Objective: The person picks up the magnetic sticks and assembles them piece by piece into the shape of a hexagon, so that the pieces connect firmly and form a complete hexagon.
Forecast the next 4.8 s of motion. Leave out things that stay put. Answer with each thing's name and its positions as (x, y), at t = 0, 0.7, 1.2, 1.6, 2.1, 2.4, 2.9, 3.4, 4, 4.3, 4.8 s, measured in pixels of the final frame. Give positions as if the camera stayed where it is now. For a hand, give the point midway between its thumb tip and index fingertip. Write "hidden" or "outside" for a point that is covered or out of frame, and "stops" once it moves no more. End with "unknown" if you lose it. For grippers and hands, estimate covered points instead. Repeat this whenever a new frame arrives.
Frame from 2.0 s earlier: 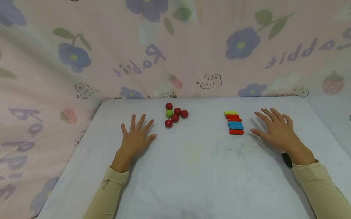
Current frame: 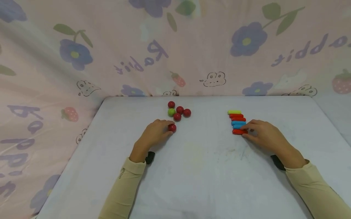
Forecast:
red magnetic ball: (172, 128) (172, 129) (171, 130) (170, 136) (171, 136) (171, 137) (171, 138) (173, 140) (176, 143) (179, 146) (179, 146)
left hand: (174, 130) (174, 130) (173, 132) (173, 137) (173, 137) (173, 137) (173, 139) (175, 141) (179, 144) (181, 147) (182, 147)

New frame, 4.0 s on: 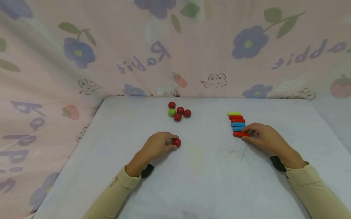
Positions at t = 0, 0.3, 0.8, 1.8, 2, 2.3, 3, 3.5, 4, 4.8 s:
red magnetic stick: (241, 134) (241, 135) (241, 132) (227, 137) (221, 137) (216, 137) (201, 141) (194, 145) (193, 145) (193, 147)
right hand: (246, 137) (245, 137) (245, 135) (231, 140) (226, 140) (220, 140) (204, 144) (197, 147) (196, 148) (196, 150)

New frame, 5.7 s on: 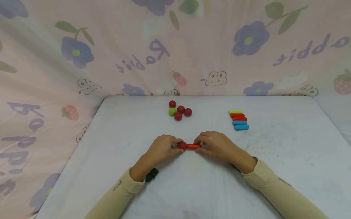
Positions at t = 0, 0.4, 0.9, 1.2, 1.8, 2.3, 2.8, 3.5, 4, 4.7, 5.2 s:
right hand: (197, 150) (197, 149) (198, 144) (199, 130) (190, 114) stops

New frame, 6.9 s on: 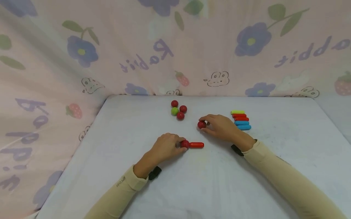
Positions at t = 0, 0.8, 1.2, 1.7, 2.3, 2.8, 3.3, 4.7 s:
red magnetic ball: (202, 125) (206, 136) (209, 140) (211, 142) (209, 144) stops
right hand: (203, 127) (208, 138) (211, 143) (213, 144) (211, 147) (210, 147) (216, 146) (247, 132)

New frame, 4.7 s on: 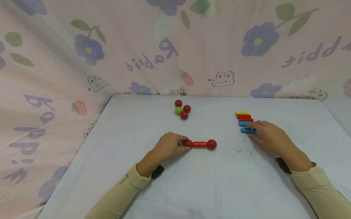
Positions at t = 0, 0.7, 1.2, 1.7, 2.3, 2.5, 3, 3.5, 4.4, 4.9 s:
blue magnetic stick: (248, 131) (248, 131) (247, 132) (245, 131) (239, 134) (236, 136) (232, 138) (226, 141) (223, 143) (223, 142)
right hand: (252, 133) (251, 134) (251, 134) (249, 134) (243, 138) (239, 140) (235, 142) (229, 144) stops

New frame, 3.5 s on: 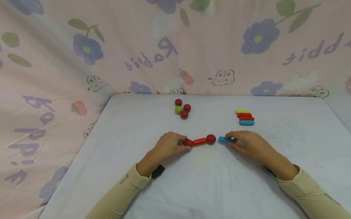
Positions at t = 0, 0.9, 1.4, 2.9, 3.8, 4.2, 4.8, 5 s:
red magnetic ball: (188, 144) (189, 146) (190, 147) (186, 151) (185, 165) (182, 164) stops
red magnetic stick: (200, 142) (200, 142) (201, 143) (190, 141) (186, 152) (183, 152) stops
red magnetic ball: (211, 139) (211, 139) (211, 139) (194, 132) (186, 141) stops
blue magnetic stick: (227, 140) (223, 142) (224, 141) (206, 129) (195, 135) stops
left hand: (191, 146) (192, 148) (192, 149) (193, 147) (186, 142) (185, 141) (186, 142) (187, 144)
right hand: (230, 143) (227, 146) (227, 144) (209, 132) (198, 137) stops

